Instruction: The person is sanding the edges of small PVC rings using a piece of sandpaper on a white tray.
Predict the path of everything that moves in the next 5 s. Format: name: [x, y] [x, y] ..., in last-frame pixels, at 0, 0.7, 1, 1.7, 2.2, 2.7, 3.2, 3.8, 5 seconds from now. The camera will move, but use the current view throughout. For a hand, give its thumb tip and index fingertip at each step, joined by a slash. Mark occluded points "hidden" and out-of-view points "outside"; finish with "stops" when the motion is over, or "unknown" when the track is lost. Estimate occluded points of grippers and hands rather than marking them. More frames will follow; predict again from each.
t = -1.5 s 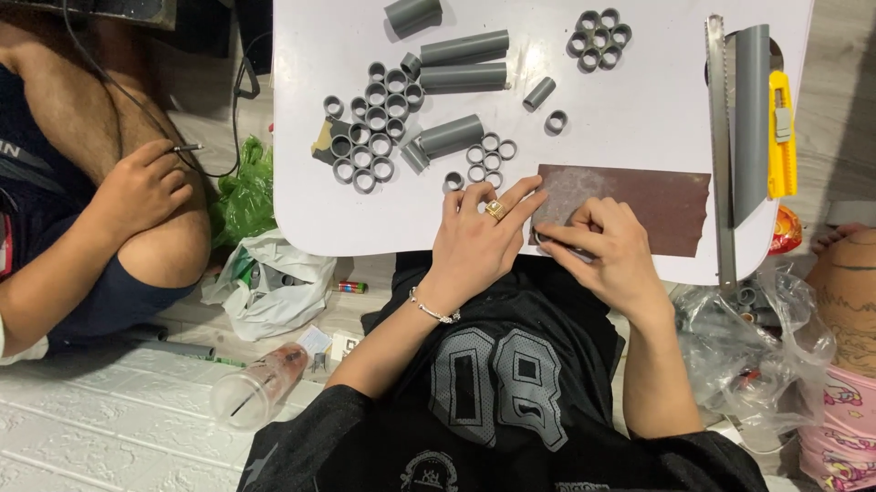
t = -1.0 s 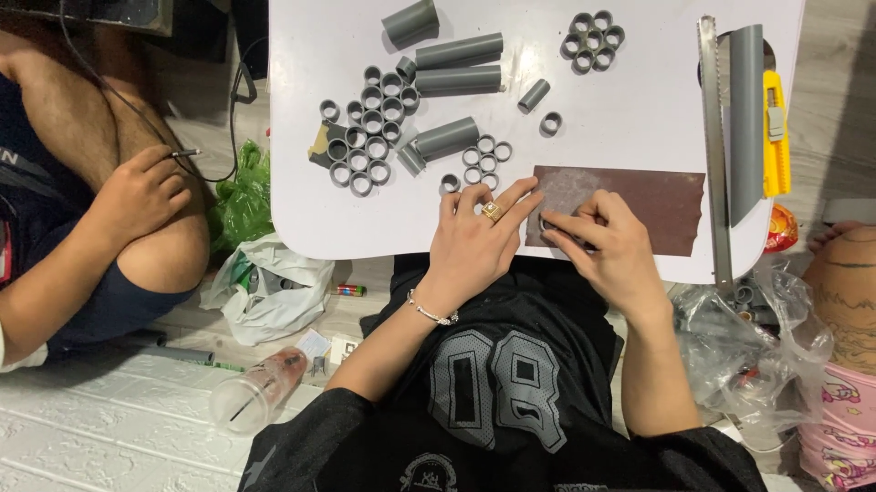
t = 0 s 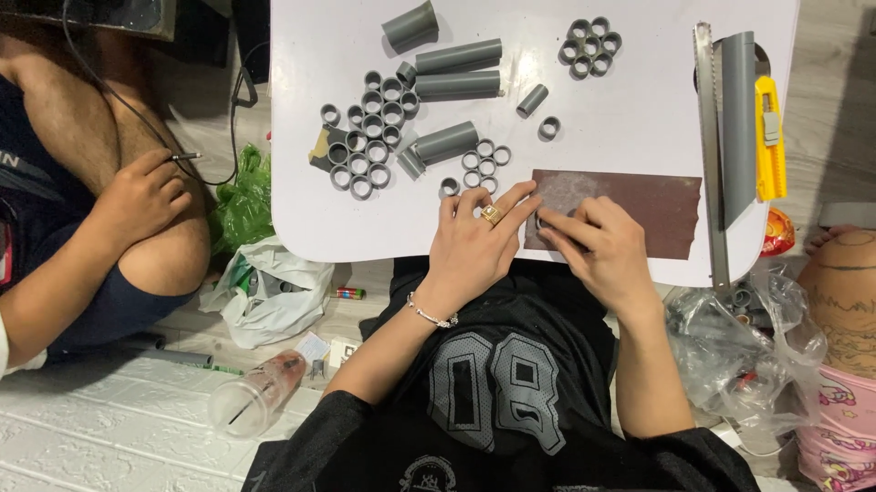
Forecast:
small gray PVC ring: [545, 223] [539, 233] [545, 223] [554, 222] [555, 208] [556, 213] [550, 210] [542, 219] [543, 219]
left hand: [511, 222]/[540, 192] [510, 218]/[541, 189] [519, 212]/[548, 180] [525, 210]/[546, 171] [528, 209]/[548, 170] [524, 207]/[545, 169] [525, 206]/[544, 169] [518, 207]/[546, 179] [516, 213]/[547, 182]
right hand: [547, 229]/[541, 218] [540, 236]/[538, 226] [543, 233]/[541, 220] [555, 235]/[550, 219] [554, 218]/[551, 198] [555, 228]/[551, 206] [548, 221]/[548, 202] [544, 223]/[545, 214] [544, 226]/[544, 216]

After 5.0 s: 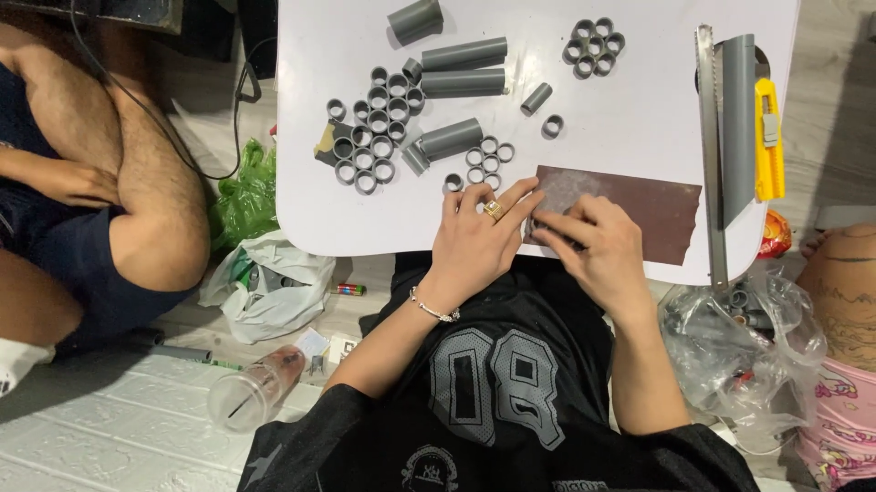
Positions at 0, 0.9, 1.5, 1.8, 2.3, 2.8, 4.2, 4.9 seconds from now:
small gray PVC ring: [539, 224] [552, 218] [557, 205] [554, 206] [554, 213] [546, 212] [556, 203] [561, 196]
left hand: [513, 218]/[544, 187] [525, 212]/[551, 185] [527, 208]/[552, 182] [527, 207]/[555, 179] [523, 204]/[551, 175] [522, 203]/[554, 175] [533, 210]/[544, 178] [540, 215]/[548, 173]
right hand: [540, 231]/[540, 221] [552, 225]/[552, 218] [557, 215]/[554, 204] [557, 216]/[555, 207] [555, 221]/[554, 212] [548, 220]/[546, 211] [551, 210]/[554, 194] [554, 209]/[558, 187]

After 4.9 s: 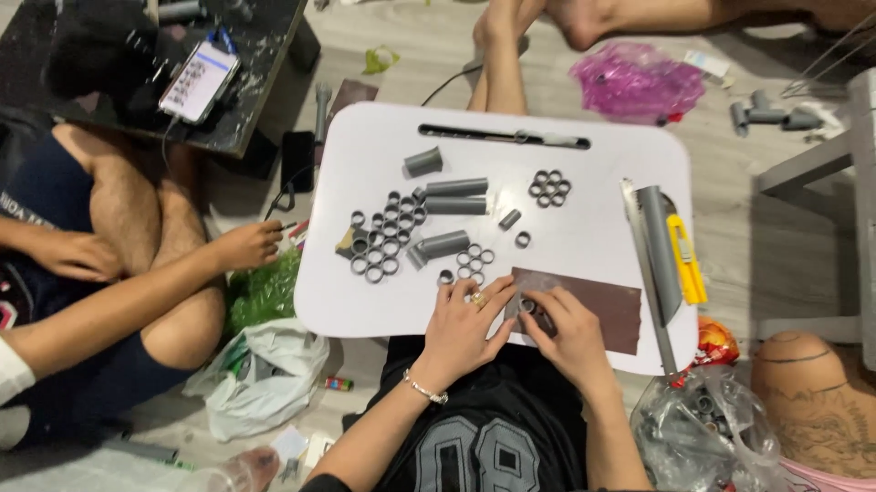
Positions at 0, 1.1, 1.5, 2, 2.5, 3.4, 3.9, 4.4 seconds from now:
small gray PVC ring: [528, 305] [527, 303] [533, 303] [605, 259] [566, 279] [547, 294] stops
right hand: [524, 315]/[525, 297] [524, 310]/[525, 300] [529, 315]/[532, 298] [592, 268]/[609, 255] [555, 297]/[570, 267] [546, 307]/[551, 288] stops

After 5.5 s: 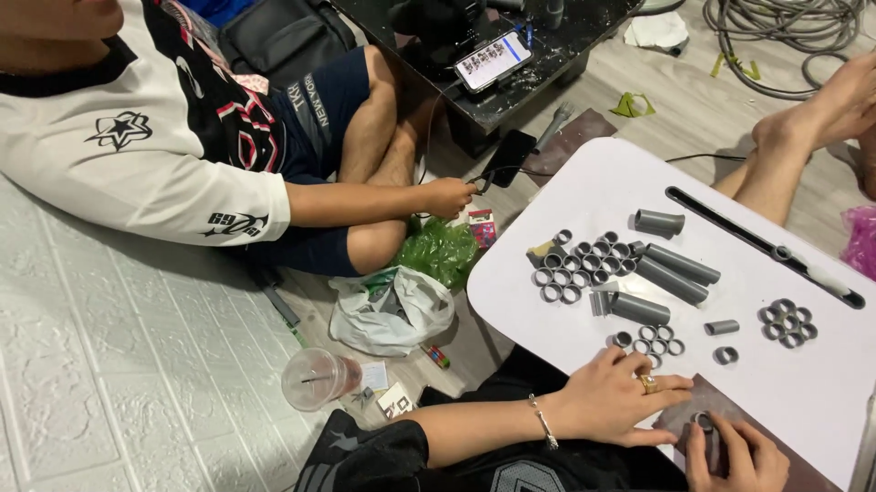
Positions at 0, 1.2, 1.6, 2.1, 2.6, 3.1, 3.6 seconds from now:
small gray PVC ring: [705, 422] [695, 429] [681, 435] [685, 419] [689, 418] [691, 414] [675, 418]
left hand: [671, 438]/[681, 389] [667, 437]/[678, 394] [658, 430]/[676, 387] [655, 432]/[673, 390] [664, 428]/[680, 387] [648, 423]/[674, 385] [649, 425]/[681, 388]
right hand: [695, 430]/[717, 421] [686, 439]/[708, 428] [672, 446]/[690, 429] [671, 427]/[688, 415] [675, 423]/[690, 414] [677, 419]/[690, 410] [666, 429]/[680, 415]

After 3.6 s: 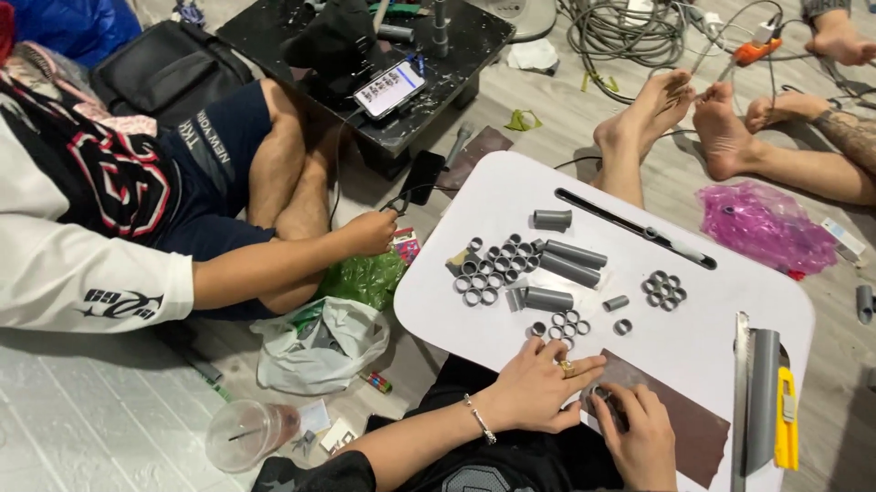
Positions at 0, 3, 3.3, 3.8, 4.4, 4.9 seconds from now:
small gray PVC ring: [601, 392] [618, 384] [614, 382] [601, 394] [594, 391] [589, 400]
left hand: [577, 404]/[599, 364] [595, 402]/[613, 361] [589, 398]/[608, 358] [577, 401]/[597, 360] [573, 399]/[593, 359] [568, 400]/[589, 360]
right hand: [595, 404]/[604, 388] [619, 392]/[629, 376] [616, 391]/[626, 374] [600, 410]/[606, 395] [592, 403]/[594, 389] [586, 414]/[591, 398]

